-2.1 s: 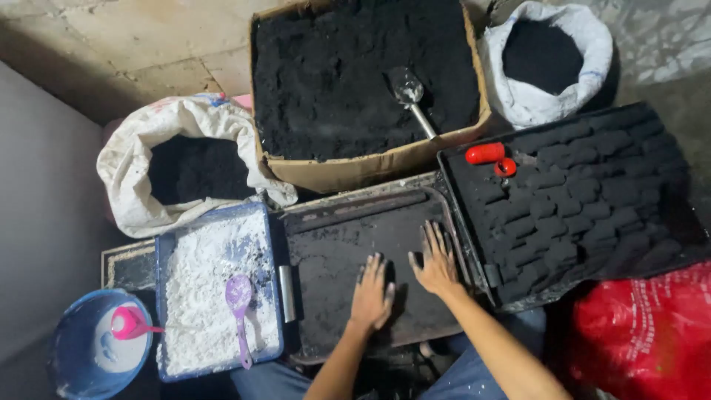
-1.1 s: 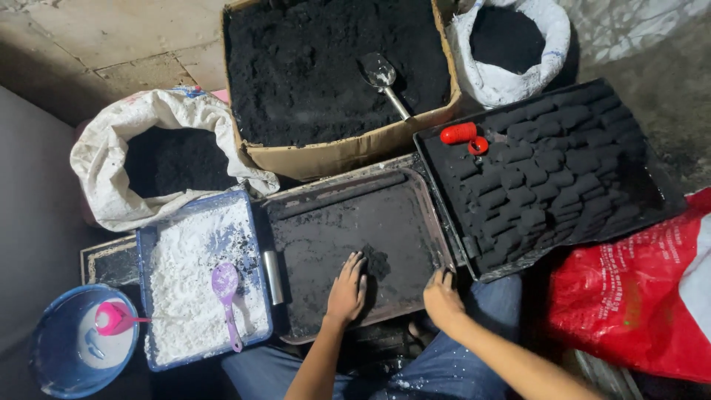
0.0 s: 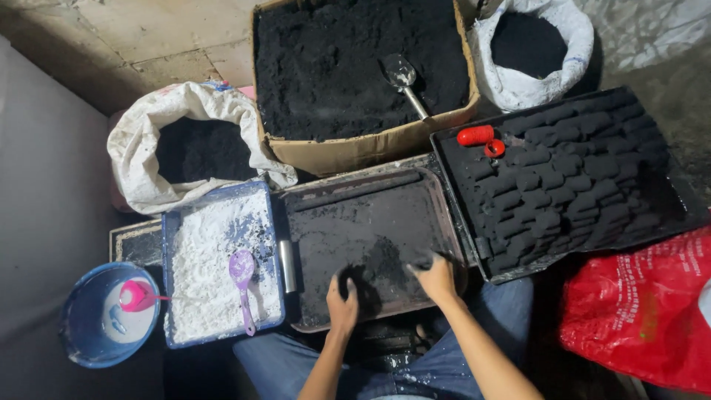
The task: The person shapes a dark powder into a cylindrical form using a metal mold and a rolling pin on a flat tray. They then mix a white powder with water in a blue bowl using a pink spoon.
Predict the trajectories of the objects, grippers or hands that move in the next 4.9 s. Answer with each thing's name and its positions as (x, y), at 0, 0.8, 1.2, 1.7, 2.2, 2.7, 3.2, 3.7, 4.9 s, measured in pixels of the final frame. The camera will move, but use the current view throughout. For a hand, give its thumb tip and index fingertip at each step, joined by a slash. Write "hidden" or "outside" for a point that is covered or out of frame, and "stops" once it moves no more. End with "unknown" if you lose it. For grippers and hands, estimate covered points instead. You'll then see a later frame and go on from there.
left hand: (349, 279)/(337, 273) (371, 280)/(367, 265) (372, 281)/(371, 266) (372, 268)/(365, 263) (372, 269)/(362, 261) (363, 264)/(367, 257) (361, 268)/(342, 249) (374, 253)/(362, 235) (352, 254)/(343, 269)
right hand: (408, 267)/(416, 252) (391, 246)/(394, 241) (386, 250)/(391, 241) (389, 251)/(395, 239) (391, 250)/(399, 255) (397, 252)/(404, 248) (370, 282)/(396, 239) (374, 260)/(369, 243) (381, 260)/(391, 238)

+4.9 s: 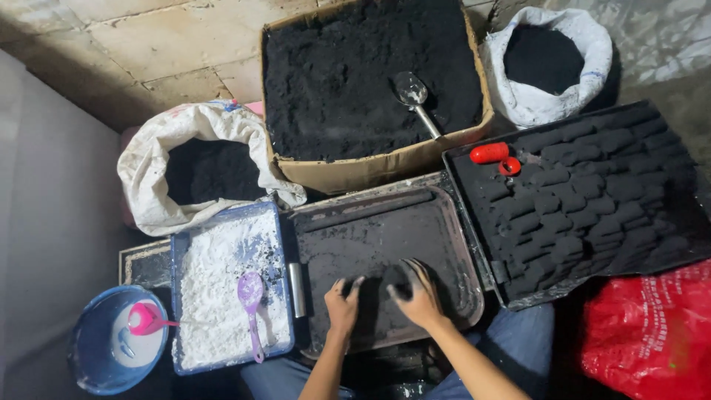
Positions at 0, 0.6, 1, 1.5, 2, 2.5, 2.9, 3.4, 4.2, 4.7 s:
metal tube mold: (297, 290) (297, 290) (297, 290) (314, 279) (338, 290) (336, 280) (333, 296) (340, 289) (350, 282) (348, 283)
left hand: (360, 279)/(352, 294) (351, 283)/(347, 266) (329, 289)/(320, 272) (326, 298)/(302, 274) (351, 294)/(334, 274) (345, 281)/(323, 267) (338, 303)/(328, 291) (346, 299)/(330, 275) (356, 294)/(351, 271) (358, 292)/(352, 273)
right hand: (391, 286)/(401, 262) (373, 277)/(367, 264) (376, 281)/(372, 263) (375, 288)/(374, 269) (373, 292)/(377, 263) (379, 285)/(377, 270) (372, 290)/(370, 263) (385, 300)/(378, 273) (393, 282)/(396, 284) (351, 282)/(351, 270)

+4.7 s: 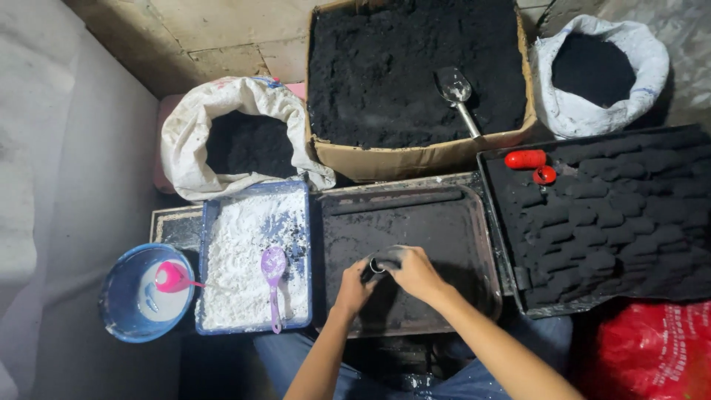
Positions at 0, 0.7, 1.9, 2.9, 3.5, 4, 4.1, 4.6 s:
right hand: (379, 268)/(380, 256) (386, 267)/(381, 257) (422, 291)/(413, 273) (386, 287)/(388, 268) (400, 306)/(397, 275) (416, 294)/(418, 290) (403, 279)/(408, 275) (389, 276)/(383, 259)

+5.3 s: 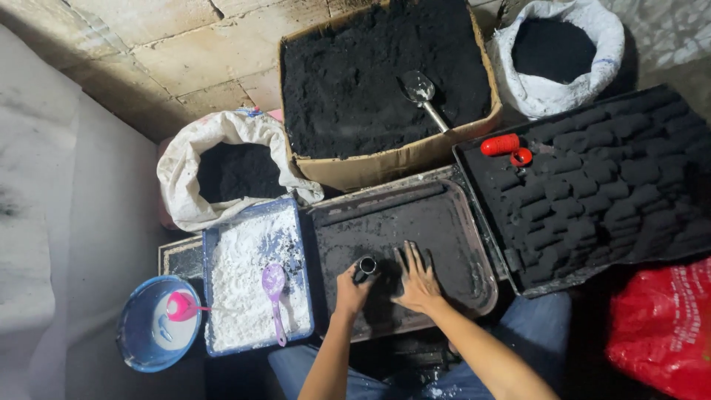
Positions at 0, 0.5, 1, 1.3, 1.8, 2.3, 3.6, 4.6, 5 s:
right hand: (390, 299)/(394, 249) (388, 262)/(371, 238) (401, 264)/(374, 248) (398, 256)/(396, 231) (406, 250)/(403, 230) (401, 272)/(394, 251) (418, 273)/(420, 273) (373, 271)/(369, 253) (378, 275)/(376, 254)

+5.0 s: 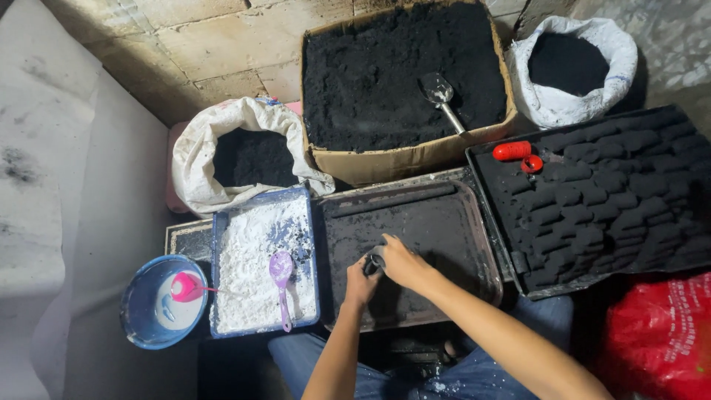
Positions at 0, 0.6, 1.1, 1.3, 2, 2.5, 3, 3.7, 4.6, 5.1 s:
right hand: (387, 270)/(387, 249) (427, 296)/(437, 249) (393, 297)/(401, 246) (393, 292)/(395, 251) (405, 312)/(410, 263) (410, 278)/(411, 239) (415, 256)/(422, 247) (408, 283)/(406, 272) (417, 272)/(419, 243) (418, 277)/(415, 276)

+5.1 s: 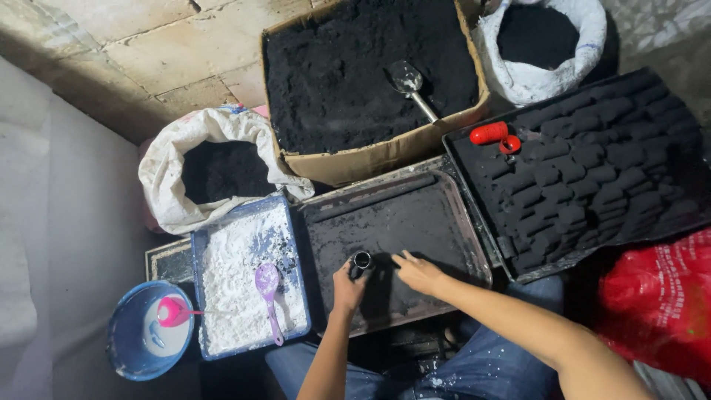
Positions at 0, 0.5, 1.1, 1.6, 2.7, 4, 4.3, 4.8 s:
right hand: (406, 273)/(404, 272) (389, 263)/(393, 256) (388, 261)/(396, 244) (399, 251)/(401, 230) (387, 259)/(406, 227) (398, 249)/(399, 242) (362, 257)/(359, 253) (402, 280)/(426, 241)

